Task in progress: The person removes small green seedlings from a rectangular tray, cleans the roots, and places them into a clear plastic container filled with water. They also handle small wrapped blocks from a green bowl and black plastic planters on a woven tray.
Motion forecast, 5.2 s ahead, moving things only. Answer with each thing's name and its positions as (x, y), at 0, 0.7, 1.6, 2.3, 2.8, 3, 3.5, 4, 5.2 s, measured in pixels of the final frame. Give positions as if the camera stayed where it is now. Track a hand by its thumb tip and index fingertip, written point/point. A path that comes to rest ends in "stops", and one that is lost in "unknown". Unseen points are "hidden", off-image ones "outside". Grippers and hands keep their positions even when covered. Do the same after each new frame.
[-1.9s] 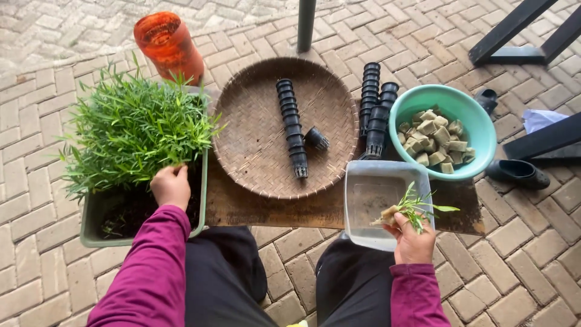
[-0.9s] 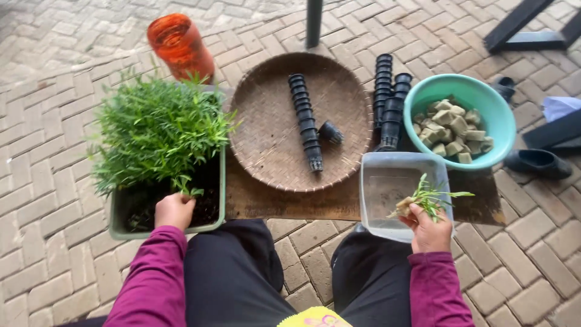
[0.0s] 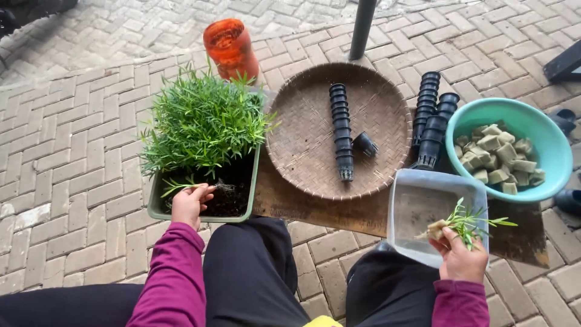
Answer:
seedling bunch wrapped in a tan block: (458, 223) (457, 221) (506, 229) (461, 217) (444, 201) (445, 204) (454, 205) (431, 197) (413, 191)
thin green seedling: (192, 186) (191, 183) (444, 231) (436, 199) (430, 196) (421, 188) (421, 212) (408, 173) (401, 182)
left hand: (206, 182)/(209, 182) (207, 182)/(207, 181) (424, 219)/(422, 218) (440, 215)/(430, 211) (432, 211)/(424, 211) (423, 202)/(418, 202) (403, 216)/(402, 216) (413, 183)/(408, 180) (400, 195)/(401, 194)
right hand: (448, 226)/(452, 220) (449, 226)/(455, 219) (485, 230)/(498, 226) (451, 227)/(456, 219) (437, 212)/(440, 208) (437, 215)/(439, 212) (445, 212)/(450, 211) (422, 205)/(429, 202) (409, 200)/(417, 195)

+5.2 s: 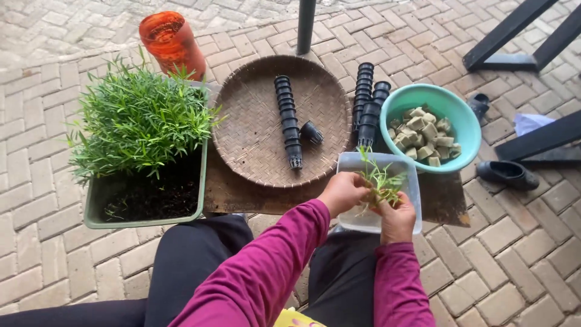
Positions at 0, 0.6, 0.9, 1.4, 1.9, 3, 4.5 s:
seedling bunch wrapped in a tan block: (381, 185) (378, 184) (374, 185) (371, 188) (380, 194) (398, 201) (370, 197)
small black net pot: (311, 133) (311, 133) (311, 133) (311, 133) (311, 133) (311, 133) (306, 185)
left hand: (369, 190)/(370, 190) (371, 188)/(372, 188) (368, 186)/(368, 183) (365, 195)/(362, 180) (367, 202)/(374, 191) (336, 180)/(339, 178) (310, 197)/(304, 187)
right hand: (378, 195)/(385, 190) (373, 195)/(383, 188) (371, 196)/(381, 188) (375, 197)/(387, 190) (379, 198)/(385, 192) (381, 204)/(391, 197) (373, 213)/(382, 199)

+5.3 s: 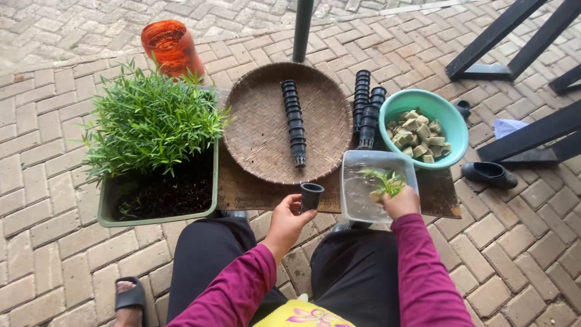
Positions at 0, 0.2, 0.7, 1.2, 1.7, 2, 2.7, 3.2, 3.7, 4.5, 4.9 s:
seedling bunch wrapped in a tan block: (388, 185) (407, 175) (470, 143) (416, 166) (384, 170) (380, 170) (381, 179) (385, 179) (384, 179) (374, 186) (366, 175)
small black net pot: (310, 197) (323, 194) (375, 177) (373, 178) (369, 180) (370, 178) (369, 185) (372, 187) (372, 189) (361, 194) (353, 188)
left hand: (315, 211)/(308, 198) (325, 206)/(317, 190) (372, 190)/(366, 174) (373, 190)/(367, 171) (376, 188)/(370, 175) (372, 186)/(368, 173) (368, 192)/(369, 172) (377, 197)/(372, 176) (375, 197)/(372, 178) (357, 201)/(359, 183) (356, 200)/(350, 182)
right hand: (386, 191)/(392, 187) (394, 177)/(396, 174) (448, 146)/(453, 138) (398, 171)/(407, 166) (383, 175)/(390, 171) (380, 180)/(385, 173) (392, 181)/(388, 176) (402, 196)/(391, 181) (396, 204)/(388, 187) (378, 212)/(373, 198) (384, 211)/(382, 190)

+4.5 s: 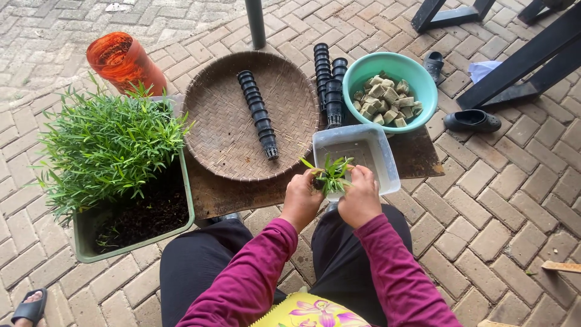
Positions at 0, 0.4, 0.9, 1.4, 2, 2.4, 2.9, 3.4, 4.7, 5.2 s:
seedling bunch wrapped in a tan block: (330, 174) (320, 165) (221, 123) (216, 100) (211, 90) stops
small black net pot: (322, 183) (312, 179) (227, 127) (222, 106) (219, 100) stops
left hand: (322, 190)/(321, 172) (322, 189)/(312, 172) (237, 138)/(223, 130) (232, 119)/(216, 110) (270, 181)/(262, 164) (174, 187)/(158, 188) (161, 169)/(154, 176) (156, 174)/(154, 181) (96, 195)/(96, 193) (103, 191)/(95, 201)
right hand: (347, 196)/(339, 183) (349, 196)/(343, 175) (361, 198)/(357, 183) (363, 203)/(360, 191) (357, 195)/(352, 183) (371, 202)/(362, 190) (368, 201)/(360, 194) (364, 197)/(357, 193) stops

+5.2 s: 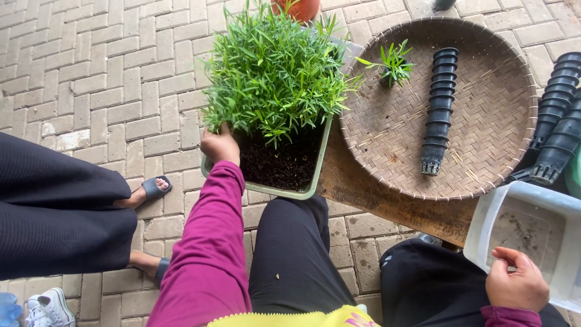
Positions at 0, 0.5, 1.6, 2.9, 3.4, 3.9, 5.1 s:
small bunch of bare-root seedlings: (218, 121) (239, 148) (390, 231) (392, 237) (395, 241) (376, 223) (487, 251)
left hand: (223, 124)/(214, 131) (244, 146)/(242, 145) (393, 242)/(394, 239) (399, 249)/(397, 249) (400, 255)/(399, 255) (382, 238)/(383, 236) (480, 275)/(481, 261)
right hand: (505, 262)/(498, 260) (500, 261)/(492, 256) (414, 270)/(419, 252) (416, 262)/(402, 253) (408, 274)/(401, 253) (404, 273)/(399, 250) (475, 262)/(476, 245)

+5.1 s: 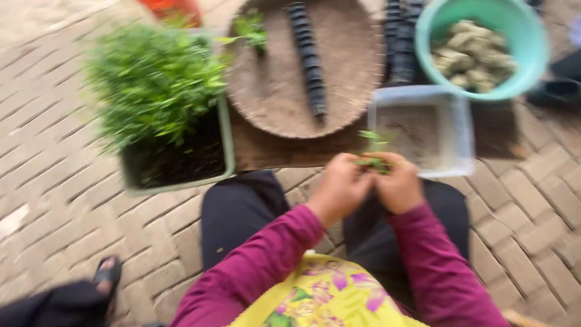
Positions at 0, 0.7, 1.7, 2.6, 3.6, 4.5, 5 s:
small bunch of bare-root seedlings: (373, 156) (422, 140) (426, 146) (429, 145) (436, 139) (401, 149) (394, 153)
green seedling sprig with roots: hidden hidden hidden (108, 158) (285, 137) hidden hidden
left hand: (371, 176)/(370, 165) (147, 181)/(147, 179) (135, 161)/(140, 159) (119, 149)/(122, 152) (281, 138)/(282, 136) (390, 168)/(390, 164) (393, 181)/(392, 175)
right hand: (372, 169)/(368, 156) (427, 151)/(428, 147) (423, 162)/(429, 160) (423, 161)/(428, 160) (419, 148)/(419, 147) (391, 162)/(387, 159) (395, 166)/(395, 163)

